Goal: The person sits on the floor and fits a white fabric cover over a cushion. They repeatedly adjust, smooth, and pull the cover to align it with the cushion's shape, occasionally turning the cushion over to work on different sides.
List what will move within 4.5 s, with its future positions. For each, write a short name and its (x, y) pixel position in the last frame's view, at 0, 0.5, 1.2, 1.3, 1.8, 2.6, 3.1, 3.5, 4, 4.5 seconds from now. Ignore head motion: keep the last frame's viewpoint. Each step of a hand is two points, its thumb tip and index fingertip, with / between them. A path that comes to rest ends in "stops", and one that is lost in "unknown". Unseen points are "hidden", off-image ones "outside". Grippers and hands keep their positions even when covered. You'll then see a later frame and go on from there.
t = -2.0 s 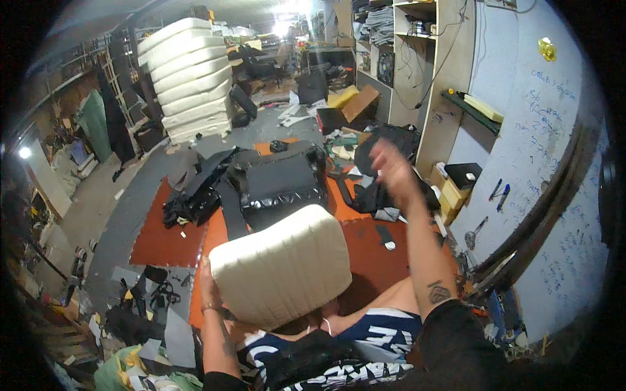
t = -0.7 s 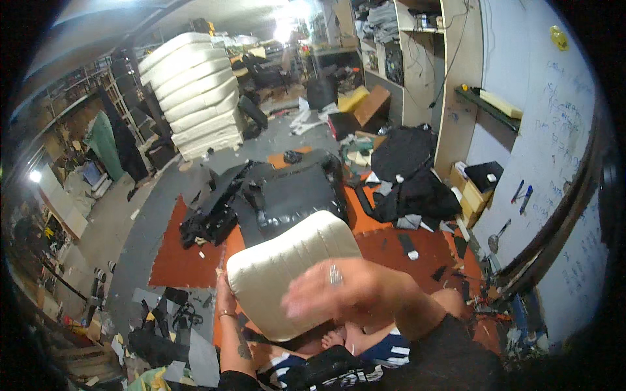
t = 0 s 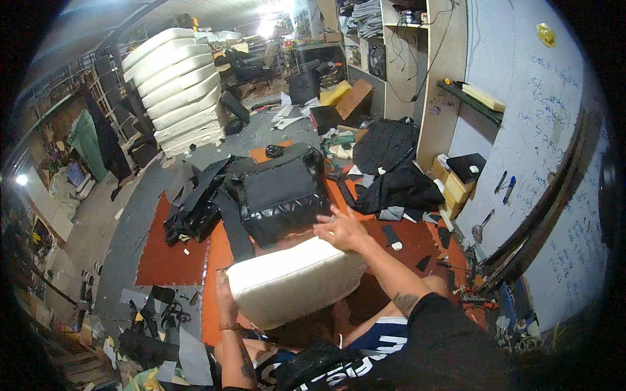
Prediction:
white quilted seat cushion: (296, 282) (298, 275) (294, 272) (291, 273) (292, 269) (287, 264) (277, 267) (285, 266) (284, 264) (291, 266)
left hand: (219, 274)/(236, 272) (219, 278)/(237, 275) (222, 276)/(235, 275) (219, 273)/(233, 270) (219, 268)/(233, 271) (237, 232)/(211, 222) (213, 259)/(205, 246) (165, 222)/(145, 215) (215, 274)/(217, 264) (220, 298)/(229, 291)
right hand: (320, 228)/(318, 210) (360, 164)/(357, 145) (306, 177)/(301, 154) (252, 268)/(242, 247) (306, 203)/(311, 187) (289, 205)/(293, 187) (277, 210)/(282, 190) (293, 202)/(301, 184) (297, 197)/(306, 180) (342, 256)/(353, 232)

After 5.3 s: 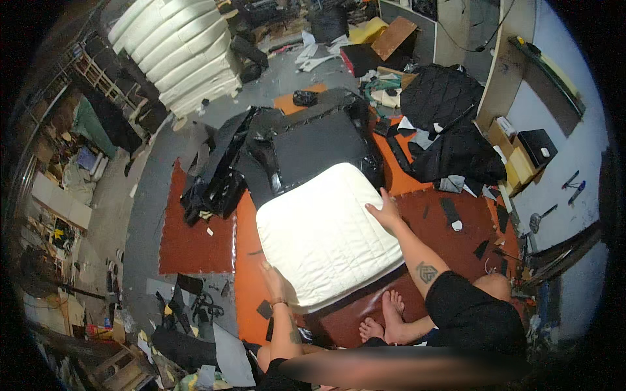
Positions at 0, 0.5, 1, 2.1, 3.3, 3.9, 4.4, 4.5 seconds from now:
white quilted seat cushion: (328, 237) (338, 247) (338, 247) (338, 247) (338, 247) (327, 232) (332, 233) (335, 241)
left hand: (265, 262)/(264, 260) (293, 302)/(292, 296) unknown

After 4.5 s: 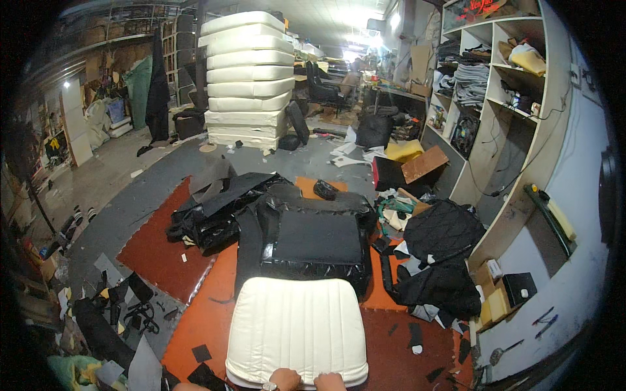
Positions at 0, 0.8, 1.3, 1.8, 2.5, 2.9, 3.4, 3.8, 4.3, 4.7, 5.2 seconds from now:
white quilted seat cushion: (296, 331) (291, 346) (280, 344) (285, 343) (275, 367) (289, 383) (292, 380) (288, 377) (291, 386) (286, 389) (279, 377)
left hand: (297, 385)/(292, 384) (293, 385)/(287, 384) (215, 339)/(224, 346) (191, 344)/(211, 339) (174, 361)/(183, 369) (173, 347)/(191, 345) (189, 351)/(206, 356) (192, 352)/(207, 355) (197, 351)/(208, 352) (199, 347)/(220, 350) (192, 330)/(199, 327)
right hand: (319, 383)/(320, 384) (324, 390)/(331, 389) (335, 335)/(342, 335) (356, 340)/(365, 325) (361, 347)/(355, 330) (393, 351)/(376, 347) (425, 294)/(442, 263) (369, 324)/(377, 275) outside/(226, 365) outside/(180, 363) (308, 325)/(316, 304)

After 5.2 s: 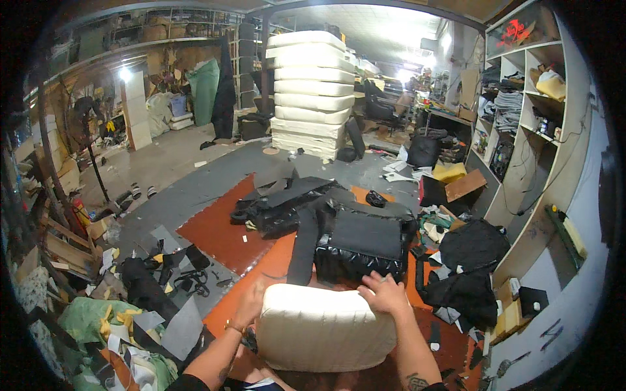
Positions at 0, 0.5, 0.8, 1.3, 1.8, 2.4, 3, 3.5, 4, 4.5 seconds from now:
white quilted seat cushion: (328, 327) (334, 319) (334, 318) (344, 323) (339, 322) (342, 314) (333, 316) (344, 323) (351, 341) (353, 348)
left hand: (263, 284)/(266, 285) (276, 283)/(258, 267) (267, 286)/(253, 275) (294, 277)/(291, 265) (285, 263)/(286, 259) (345, 265)/(330, 272) (328, 266)/(312, 278) (336, 281)/(321, 287) (339, 332)/(336, 317) (337, 347)/(338, 327)
right hand: (359, 290)/(367, 278) (353, 278)/(363, 269) (356, 277)/(369, 264) (376, 281)/(386, 269) outside (452, 262)/(476, 245) (397, 349)/(392, 338) outside/(437, 388) outside (489, 314)/(490, 305)

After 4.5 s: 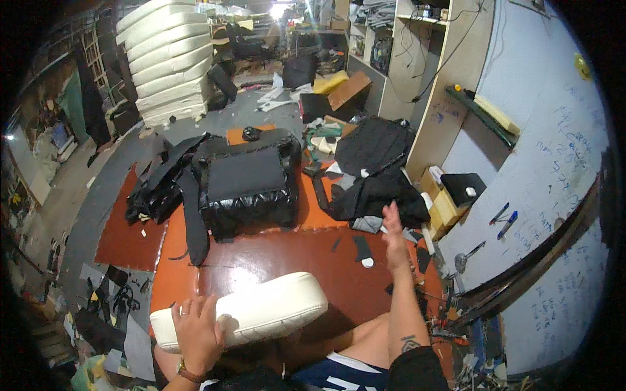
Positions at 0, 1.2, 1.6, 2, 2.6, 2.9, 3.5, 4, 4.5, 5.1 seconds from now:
white quilted seat cushion: (241, 313) (198, 289) (174, 266) (172, 262) (151, 273) (160, 273) (170, 278) (172, 284) (203, 254) (251, 272)
left hand: (223, 318)/(212, 297) (135, 287)/(146, 296) (155, 286)/(162, 288) (166, 292)/(160, 283) (136, 311)/(137, 300) (136, 310)/(136, 303) (143, 312)/(135, 304) (132, 329)/(122, 322) (119, 246)/(132, 243) (243, 315)/(239, 306)
right hand: (393, 218)/(393, 205) (243, 240)/(252, 223) (195, 320)/(203, 282) (196, 301)/(200, 263) (174, 293)/(172, 256) (190, 318)/(186, 295) (223, 308)/(223, 291) (209, 272)/(214, 274) (247, 286)/(252, 278) (259, 318)/(262, 326)

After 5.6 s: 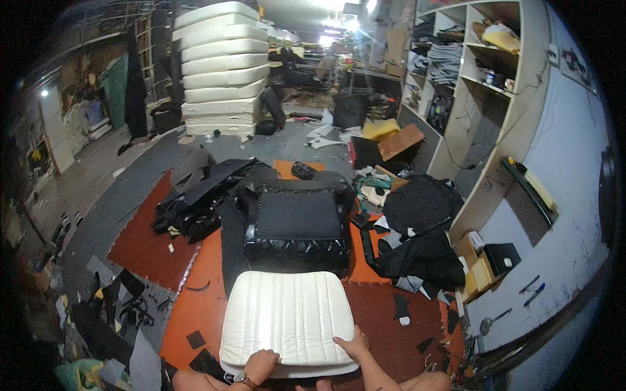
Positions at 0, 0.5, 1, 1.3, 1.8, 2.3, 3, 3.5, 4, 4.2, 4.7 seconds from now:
white quilted seat cushion: (289, 323) (277, 330) (277, 329) (280, 330) (280, 334) (275, 331) (276, 326) (280, 330) stops
left hand: (276, 361)/(274, 361) (274, 382)/(267, 379) (287, 383)/(271, 370) (278, 378)/(277, 378) (280, 379)/(278, 377) (282, 383)/(279, 382) (280, 380)/(278, 380) (279, 381)/(279, 379) (277, 377)/(271, 369) (227, 338)/(216, 337) (190, 333)/(207, 328)
right hand: (334, 339)/(357, 327) (289, 376)/(282, 366) (284, 370)/(288, 362) (292, 377)/(287, 371) (274, 344)/(276, 333) (203, 342)/(204, 329) (193, 349)/(183, 324) (298, 346)/(304, 326) (337, 334)/(355, 323) (338, 312)/(346, 313) (372, 310)/(359, 309)

